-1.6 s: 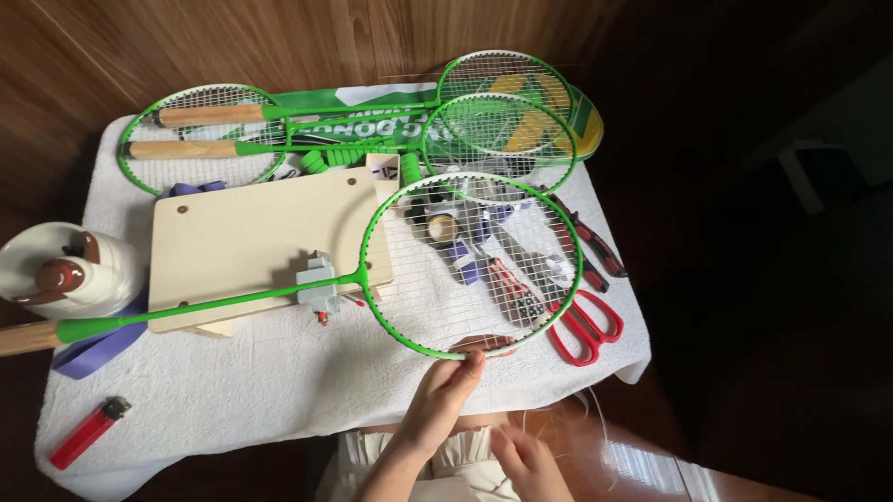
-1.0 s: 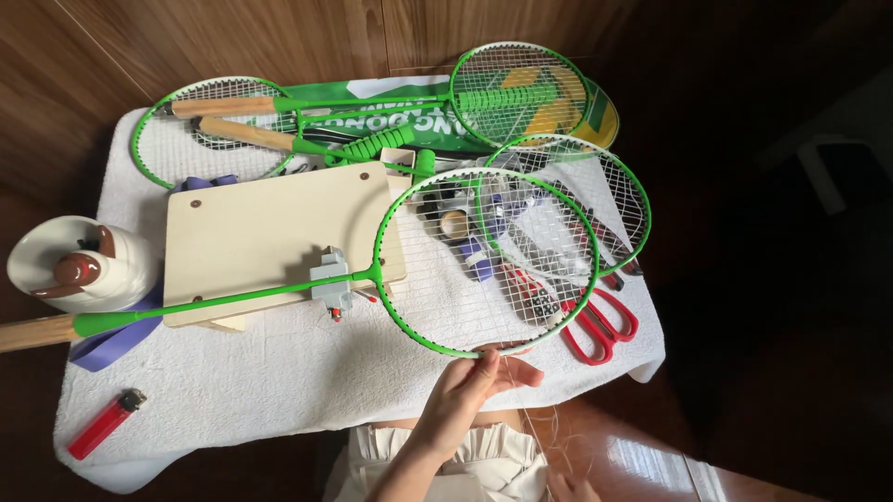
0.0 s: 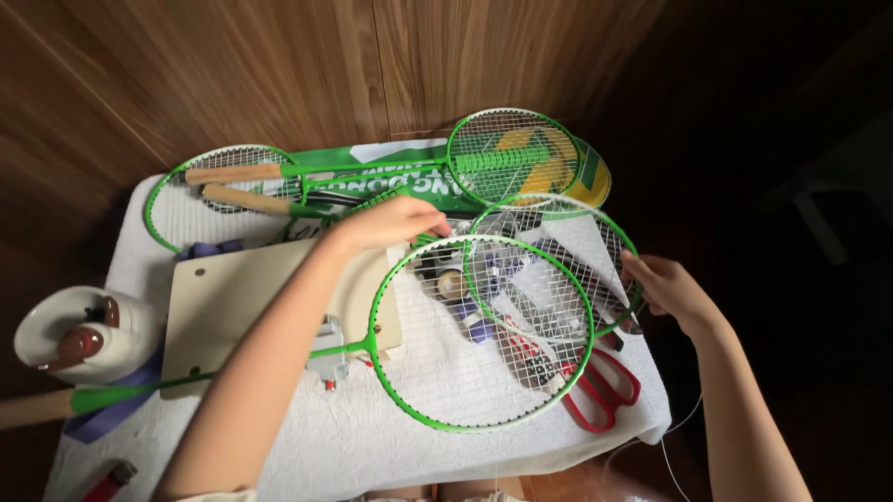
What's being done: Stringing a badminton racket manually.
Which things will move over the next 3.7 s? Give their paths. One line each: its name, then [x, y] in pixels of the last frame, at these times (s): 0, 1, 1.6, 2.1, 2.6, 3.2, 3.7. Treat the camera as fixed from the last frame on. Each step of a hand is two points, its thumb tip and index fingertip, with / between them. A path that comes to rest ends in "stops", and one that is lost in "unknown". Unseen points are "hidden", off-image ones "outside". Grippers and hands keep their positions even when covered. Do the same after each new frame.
green and white badminton racket with wooden handle: [466, 240] [475, 212] [477, 207] [480, 206] [501, 196] [715, 209] [603, 180]
thin white racket string: [684, 416] [669, 422] [470, 194] [436, 168] [452, 105] [393, 184] [383, 180]
left hand: [440, 217]/[448, 228] [459, 220]/[468, 223] [455, 210]/[477, 186] [368, 129]/[379, 127] [417, 74]/[414, 88] [310, 144]/[310, 146] [274, 179]/[284, 186]
right hand: [625, 259]/[626, 284] [637, 192]/[632, 223] [638, 190]/[635, 224] [643, 192]/[635, 225] [688, 180]/[674, 206] [879, 195]/[858, 217] [852, 186]/[840, 211]

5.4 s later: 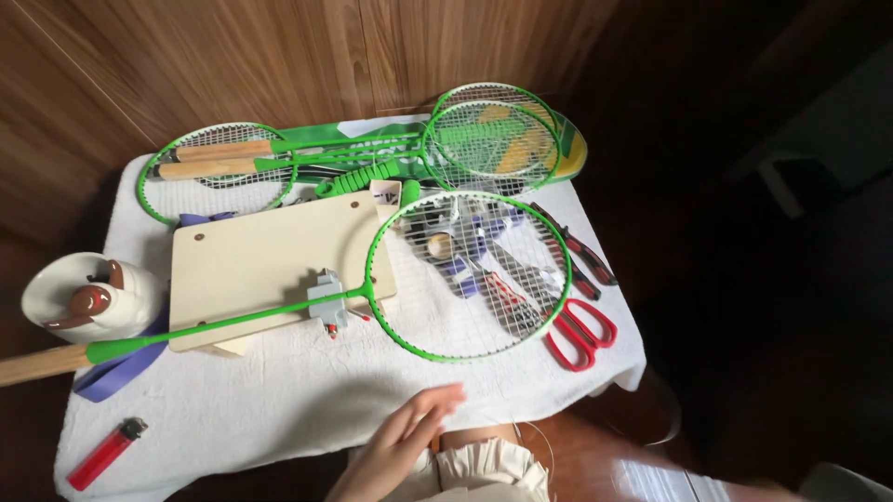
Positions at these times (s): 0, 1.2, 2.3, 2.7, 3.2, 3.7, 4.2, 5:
thin white racket string: [541, 438] [537, 449] [478, 395] [490, 408] [482, 415] [486, 384] [483, 369] [483, 371]
left hand: [441, 411]/[462, 397] [478, 372]/[509, 385] [461, 367]/[498, 381] [463, 367]/[499, 378] [464, 368]/[497, 391] [478, 384]/[499, 397] stops
right hand: [602, 496]/[588, 474] [621, 478]/[604, 467] [466, 436]/[466, 428] [493, 440]/[500, 444] [448, 478]/[468, 477] [539, 331]/[521, 303] [477, 335]/[471, 299] [467, 288]/[467, 247]

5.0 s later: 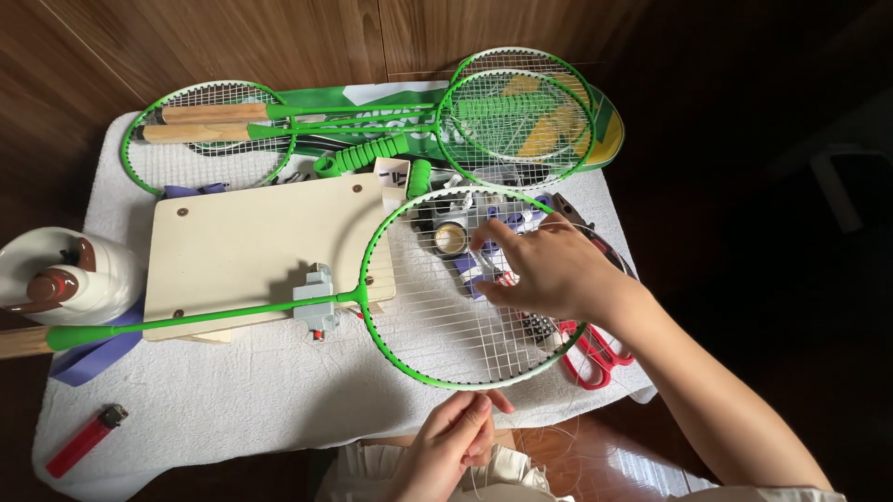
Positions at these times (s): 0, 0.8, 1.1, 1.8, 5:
thin white racket string: [490, 383] [490, 386] [489, 388] [486, 406] outside
left hand: [482, 399]/[507, 415] [483, 401]/[508, 415] [482, 404]/[507, 417] [488, 424]/[491, 422] unknown
right hand: [479, 292]/[482, 242] [473, 268]/[477, 216] [475, 270]/[476, 228] [518, 405]/[519, 370] outside

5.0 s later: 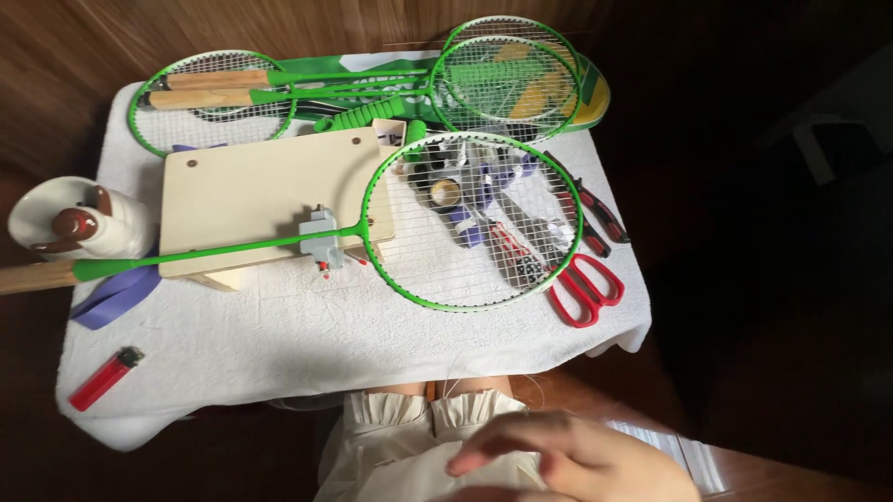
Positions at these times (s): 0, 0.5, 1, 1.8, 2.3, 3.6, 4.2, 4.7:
thin white racket string: [458, 383] [460, 351] [461, 353] [477, 342] [482, 340] [483, 330] [471, 339] [472, 338]
right hand: [548, 476]/[465, 475] [517, 326]/[494, 330] [481, 348]/[476, 387] [484, 345]/[485, 380] [486, 348]/[482, 383] [478, 337]/[499, 335] [476, 338]/[476, 300] [481, 331]/[475, 306]

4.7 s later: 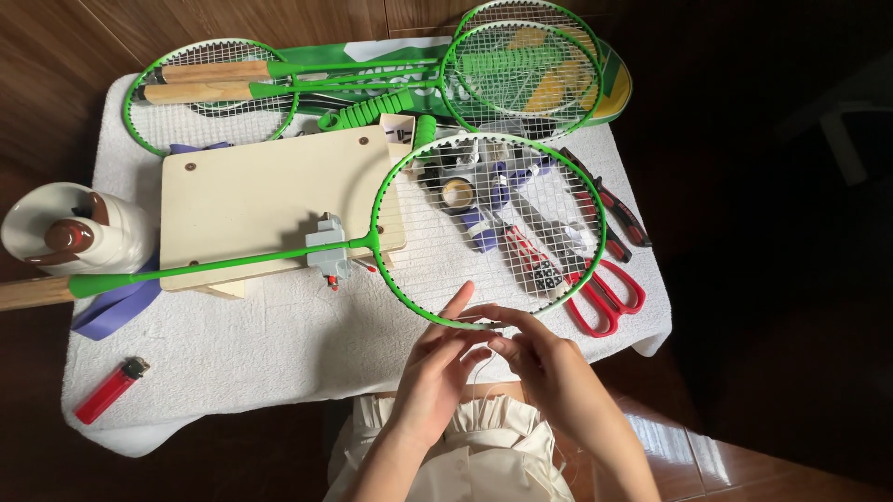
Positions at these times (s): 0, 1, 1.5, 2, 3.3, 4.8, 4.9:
left hand: [462, 331]/[467, 287] [455, 334]/[463, 292] [449, 336]/[463, 299] [443, 334]/[461, 296] [434, 329]/[468, 297] [443, 330]/[449, 272] [441, 329]/[450, 273]
right hand: [496, 342]/[489, 313] [504, 342]/[497, 308] [498, 344]/[489, 309] [506, 361]/[518, 341] [491, 291]/[492, 266] [493, 290]/[482, 272] [492, 290]/[481, 271]

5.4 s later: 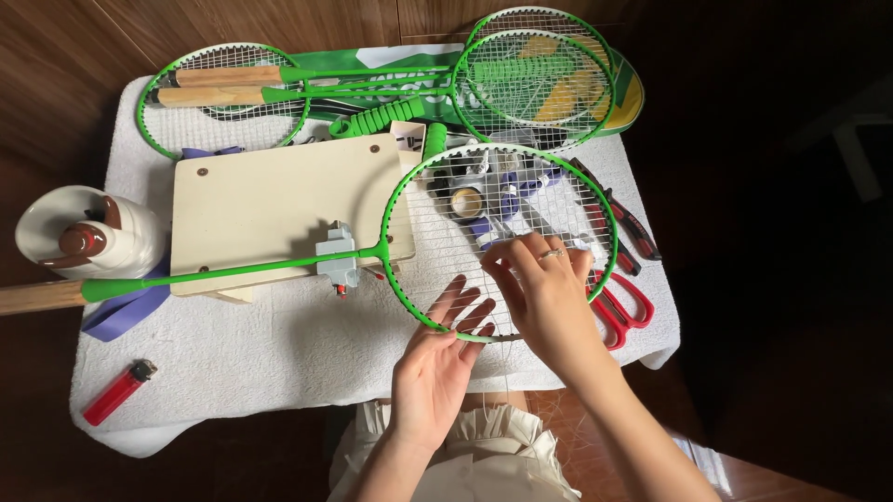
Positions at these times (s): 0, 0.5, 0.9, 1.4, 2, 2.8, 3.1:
left hand: [448, 331]/[461, 282] [450, 333]/[464, 278] [454, 342]/[459, 274] [443, 336]/[446, 268] [440, 323]/[461, 268] [442, 319]/[473, 262] [444, 314]/[470, 274]
right hand: [492, 277]/[489, 262] [503, 302]/[504, 275] [500, 307]/[490, 284] [501, 308]/[485, 283] [482, 266]/[487, 246] [490, 299]/[479, 263] [485, 265]/[474, 235]

